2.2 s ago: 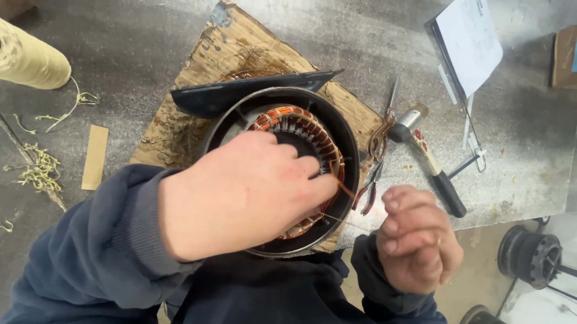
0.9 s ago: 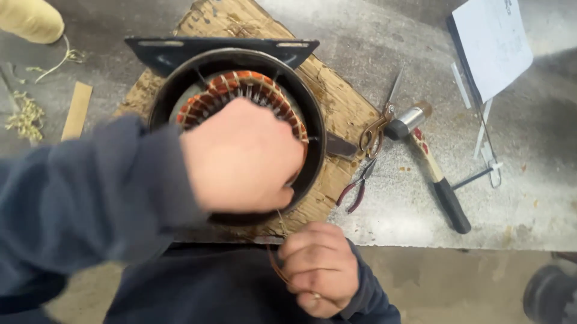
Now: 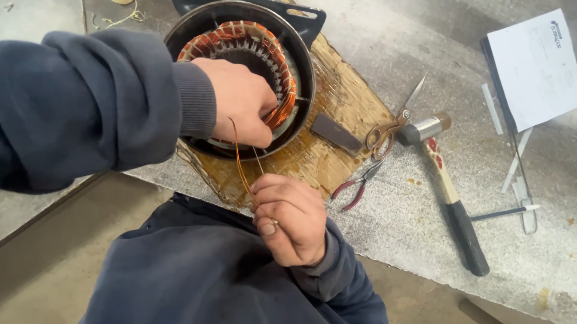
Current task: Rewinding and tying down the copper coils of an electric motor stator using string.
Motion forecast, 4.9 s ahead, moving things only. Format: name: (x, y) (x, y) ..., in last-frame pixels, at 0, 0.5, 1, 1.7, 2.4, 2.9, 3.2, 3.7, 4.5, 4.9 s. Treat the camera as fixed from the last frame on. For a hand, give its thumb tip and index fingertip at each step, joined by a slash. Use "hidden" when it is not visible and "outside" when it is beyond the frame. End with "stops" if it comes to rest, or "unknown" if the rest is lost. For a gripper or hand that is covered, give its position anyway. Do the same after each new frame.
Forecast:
copper wire lacing needle: (241, 169) (243, 168) (259, 207) (254, 114) (335, 20) (303, 77) (314, 64) (308, 60) (237, 79) (197, 53)
length of cream lacing string: (258, 161) (260, 164) (262, 161) (227, 124) (240, 92) (253, 108) (246, 96) (244, 83) (223, 90) (197, 68)
left hand: (261, 139)/(248, 126) (257, 140)/(249, 130) (251, 139)/(236, 134) (223, 143)/(231, 129) (212, 124)/(209, 121) (223, 135)/(222, 130) (219, 125)/(215, 122) (216, 107)/(214, 104) (205, 113)/(192, 104) (196, 102)/(182, 90)
right hand: (258, 218)/(259, 215) (264, 221)/(264, 217) (299, 217)/(285, 220) (246, 126)/(245, 138) (273, 60)/(274, 48) (333, 65)/(330, 62) (350, 55)/(355, 45) (331, 62)/(341, 48) (253, 74)/(246, 57) (205, 42)/(204, 29)

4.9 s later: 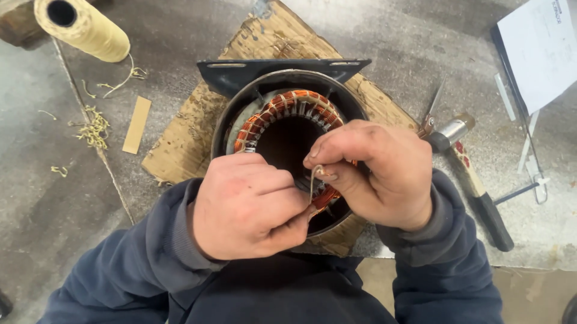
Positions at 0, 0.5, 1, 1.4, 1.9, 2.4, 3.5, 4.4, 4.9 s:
copper wire lacing needle: (316, 175) (320, 171) (320, 181) (320, 188) (320, 198) (323, 210) (340, 239) (330, 246) (334, 251)
length of cream lacing string: (312, 185) (312, 183) (293, 175) (287, 184) (299, 176) (303, 182) (322, 188) (317, 189) (324, 228)
left hand: (309, 213)/(297, 208) (305, 215)/(291, 214) (305, 209)/(298, 206) (296, 197)/(291, 197) (298, 203)/(294, 201) (297, 201)/(292, 201) (318, 179)/(312, 170) (323, 177)/(309, 168) (313, 213)/(307, 202)
right hand: (317, 158)/(324, 152) (328, 159)/(333, 146) (293, 158)/(282, 141) (290, 186)/(288, 166) (350, 258)/(346, 222) (332, 233)/(331, 229) (333, 289)/(340, 278) (331, 242)/(339, 242) (346, 280)/(342, 263)

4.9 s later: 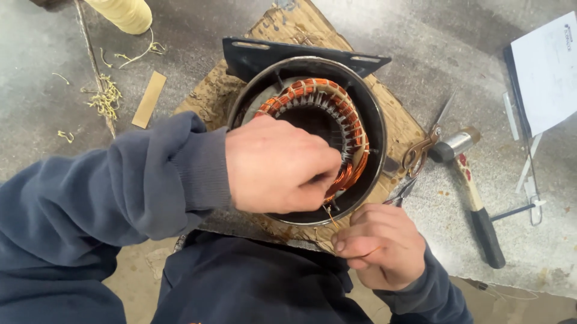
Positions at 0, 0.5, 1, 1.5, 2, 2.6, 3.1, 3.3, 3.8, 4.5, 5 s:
copper wire lacing needle: (337, 227) (334, 213) (329, 179) (329, 182) (353, 156) (355, 257) (349, 187) (344, 188) (350, 186) (336, 152) (353, 163)
length of cream lacing string: (327, 208) (320, 209) (321, 186) (324, 199) (335, 194) (330, 196) (333, 202) (331, 200) (332, 199) (333, 197) (345, 199)
left hand: (318, 192)/(312, 182) (321, 175)/(317, 171) (320, 183)/(309, 174) (323, 198)/(319, 184) (328, 193)/(323, 183) (328, 193)/(325, 182) (329, 194)/(326, 185) (331, 190)/(326, 181) (330, 183)/(323, 174) (333, 194)/(331, 182) (333, 206)/(333, 193)
right hand: (347, 258)/(343, 243) (333, 229)/(345, 225) (333, 184)/(345, 183) (344, 178)/(323, 142) (372, 149)/(375, 136) (360, 234)/(364, 228) (349, 206)/(359, 197) (342, 202)/(359, 197) (347, 188)/(366, 193) (363, 152)/(358, 158) (397, 220)/(385, 211)

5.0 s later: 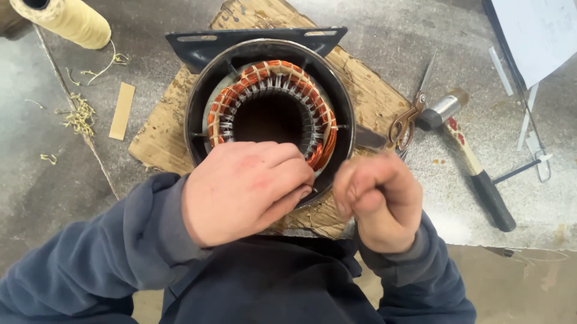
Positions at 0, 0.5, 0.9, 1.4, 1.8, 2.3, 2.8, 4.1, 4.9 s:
copper wire lacing needle: (316, 152) (333, 163) (281, 134) hidden hidden hidden hidden (286, 255) (317, 186)
length of cream lacing string: (315, 190) (318, 186) (307, 180) (315, 186) (321, 190) (328, 196) (313, 196) (302, 201) (301, 201)
left hand: (305, 198)/(303, 185) (299, 201)/(304, 187) (290, 203)/(310, 186) (288, 218)/(301, 207) (297, 195)/(305, 194) (295, 195)/(304, 189) (295, 196)/(303, 187) (293, 195)/(295, 185) (288, 198)/(288, 187)
right hand: (366, 206)/(358, 197) (348, 175)/(336, 165) (308, 132)/(302, 137) (316, 180)/(318, 178) (349, 183)/(352, 180) (410, 196)/(389, 186) (352, 196)/(345, 186) (312, 253)/(292, 248) (315, 214)/(328, 209)

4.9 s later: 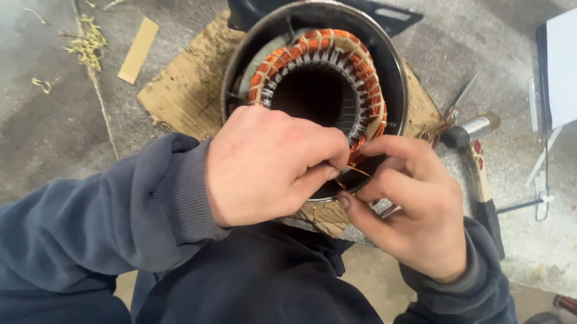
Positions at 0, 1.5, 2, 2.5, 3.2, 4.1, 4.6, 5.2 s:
copper wire lacing needle: (357, 171) (350, 165) (352, 182) (350, 165) (377, 191) (310, 212) (300, 151) (307, 172)
length of cream lacing string: (341, 182) hidden (350, 165) (345, 148) (339, 163) (338, 162) (345, 161) (347, 163)
left hand: (332, 175)/(334, 164) (326, 164)/(350, 149) (318, 165)/(343, 154) (323, 168)/(338, 155) (327, 159)/(341, 149) (329, 181)/(351, 174) (344, 164)/(340, 159) (349, 160)/(344, 153)
right hand: (347, 199)/(365, 196) (329, 180)/(346, 183) (348, 216)/(386, 160) (346, 138)/(365, 130) (343, 167)/(344, 138) (340, 172)/(354, 158) (330, 172)/(351, 168) (335, 179)/(351, 173)

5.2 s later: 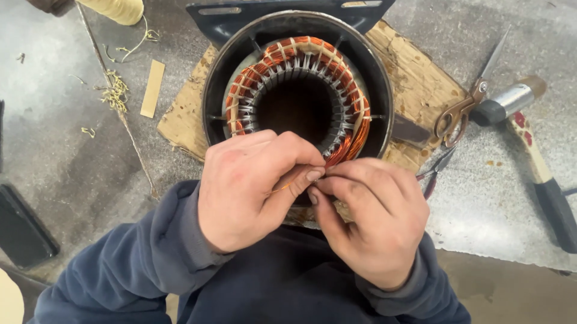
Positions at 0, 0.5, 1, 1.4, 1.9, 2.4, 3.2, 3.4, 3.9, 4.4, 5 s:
copper wire lacing needle: (287, 186) (282, 177) (329, 209) (335, 198) (366, 205) (297, 139) (363, 221) (369, 234) (349, 208) (307, 94) (322, 152)
length of cream lacing string: (323, 174) (311, 179) (314, 179) (311, 177) (321, 171) (313, 166) hidden hidden hidden hidden hidden
left hand: (320, 172)/(313, 165) (304, 188)/(324, 166) (302, 179)/(312, 150) (305, 181)/(303, 165) (312, 193)/(316, 181) (304, 198)/(313, 197) (302, 192)/(311, 176) (304, 206)/(311, 189) (315, 202)/(311, 197) (308, 166)/(302, 166) (315, 183)/(309, 178)
right hand: (318, 189)/(327, 183) (314, 194)/(323, 164) (331, 192)/(326, 158) (309, 172)/(316, 161) (320, 157)/(342, 155) (302, 119)/(330, 127) (303, 205)/(332, 201) (305, 222)/(331, 217) (295, 213)/(329, 215) (277, 122)/(303, 129) (298, 181)/(302, 168)

